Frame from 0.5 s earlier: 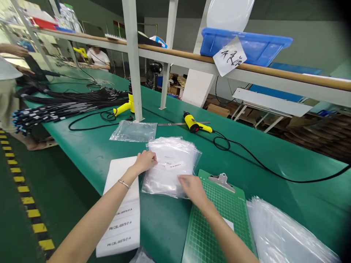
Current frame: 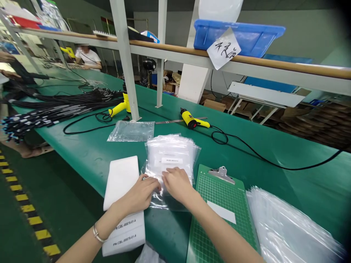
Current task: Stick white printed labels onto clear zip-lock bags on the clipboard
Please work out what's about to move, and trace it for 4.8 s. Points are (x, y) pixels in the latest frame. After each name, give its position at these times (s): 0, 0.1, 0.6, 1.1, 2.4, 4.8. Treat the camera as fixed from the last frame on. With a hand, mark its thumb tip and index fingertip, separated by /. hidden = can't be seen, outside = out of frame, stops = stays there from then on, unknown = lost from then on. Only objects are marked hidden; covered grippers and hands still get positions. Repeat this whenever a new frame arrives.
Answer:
folded strip of white printed labels: (123, 201) (123, 201) (126, 199) (124, 202) (126, 184) (126, 184)
clear zip-lock bag: (170, 179) (170, 178) (170, 165) (171, 163) stops
white printed label: hidden hidden hidden (121, 224) (107, 219) (249, 241)
left hand: (150, 188)/(161, 189) (160, 185)/(165, 179) (126, 185)/(123, 175) (118, 221)/(109, 209) (121, 237)/(128, 232) (221, 201)/(216, 187)
right hand: (167, 172)/(165, 177) (169, 172)/(167, 176) (166, 183)/(167, 171) (135, 231)/(132, 242) (154, 233)/(147, 219) (258, 235)/(251, 242)

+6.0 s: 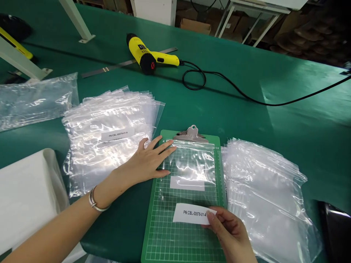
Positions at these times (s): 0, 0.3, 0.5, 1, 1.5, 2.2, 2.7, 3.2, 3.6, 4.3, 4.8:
white printed label: (194, 214) (195, 212) (199, 212) (199, 212) (206, 204) (201, 209) stops
left hand: (171, 171)/(177, 147) (170, 181)/(177, 147) (170, 181)/(177, 147) (169, 181)/(176, 147) (170, 181)/(176, 147) (168, 181)/(177, 149) (167, 187)/(177, 149) stops
right hand: (207, 210)/(203, 212) (209, 211)/(206, 210) (210, 212)/(206, 211) (209, 212)/(207, 211) (217, 207)/(217, 205) (214, 208)/(211, 207) (216, 210)/(214, 208) (217, 212)/(215, 210) (215, 213)/(213, 212) stops

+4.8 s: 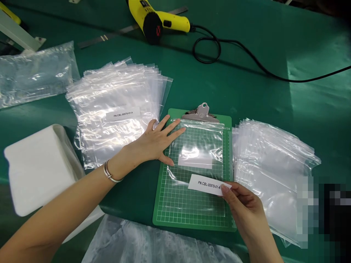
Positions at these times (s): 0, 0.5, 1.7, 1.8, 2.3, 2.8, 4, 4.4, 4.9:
white printed label: (209, 185) (212, 182) (196, 162) (196, 161) (196, 161) (196, 162) (195, 160) (197, 161) (198, 162)
right hand: (221, 186)/(219, 186) (225, 183)/(223, 182) (206, 160)/(205, 162) (207, 160)/(205, 162) (206, 160)/(205, 161) (205, 160)/(205, 161) (208, 158)/(204, 163) (208, 159)/(204, 164) (214, 156)/(207, 170)

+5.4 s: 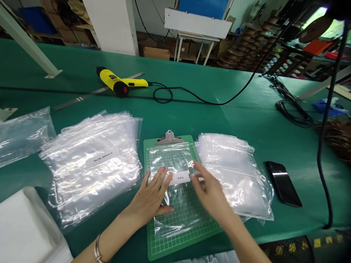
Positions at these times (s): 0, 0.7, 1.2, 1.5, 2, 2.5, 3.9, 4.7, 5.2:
folded strip of white printed labels: (29, 230) (29, 230) (29, 230) (29, 230) (29, 230) (29, 230) outside outside outside
clear zip-lock bag: (175, 188) (175, 189) (169, 168) (136, 171) (96, 172) (99, 168) stops
white printed label: (178, 178) (173, 180) (169, 173) (136, 164) (97, 157) (100, 159) stops
left hand: (174, 210)/(175, 176) (168, 175)/(160, 155) (152, 145)/(144, 146) (67, 97)/(66, 102) (80, 144)/(64, 130) outside outside outside outside
right hand: (191, 176)/(190, 160) (191, 186)/(190, 169) (185, 187)/(185, 176) (166, 204)/(167, 199) (123, 169)/(125, 169) (115, 205)/(122, 182) outside outside outside

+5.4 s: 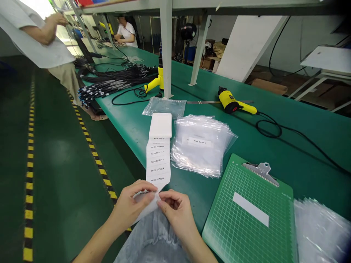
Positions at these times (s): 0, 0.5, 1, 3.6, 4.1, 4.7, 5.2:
folded strip of white printed labels: (159, 157) (155, 158) (177, 139) stops
white printed label: (147, 203) (129, 174) (123, 172) hidden (259, 235) (259, 238) (268, 235)
clear zip-lock bag: hidden hidden hidden (257, 220) (257, 208) stops
left hand: (156, 191)/(157, 192) (124, 166)/(125, 168) (139, 183)/(145, 180) (254, 197)/(257, 184) (248, 188)/(248, 163) (245, 189)/(247, 163) (243, 188)/(248, 173)
right hand: (157, 203)/(154, 200) (160, 204)/(162, 199) (173, 204)/(174, 186) unknown

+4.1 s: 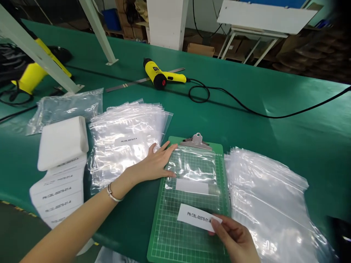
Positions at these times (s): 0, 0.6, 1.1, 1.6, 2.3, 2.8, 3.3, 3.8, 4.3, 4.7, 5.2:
white printed label: (199, 218) (202, 216) (204, 214) (205, 220) (206, 218) (205, 218) (204, 219) (211, 199) (200, 186) (200, 188) (196, 187)
left hand: (180, 176)/(180, 144) (180, 177)/(181, 145) (179, 176)/(184, 154) stops
right hand: (212, 216)/(206, 216) (214, 217)/(207, 215) (217, 213)/(211, 213) (216, 217)/(212, 217) (217, 220)/(212, 218) (215, 218)/(212, 217) (215, 219)/(211, 217) (222, 199)/(220, 199) (208, 186)/(206, 187) (208, 186)/(206, 188) (204, 185)/(202, 188)

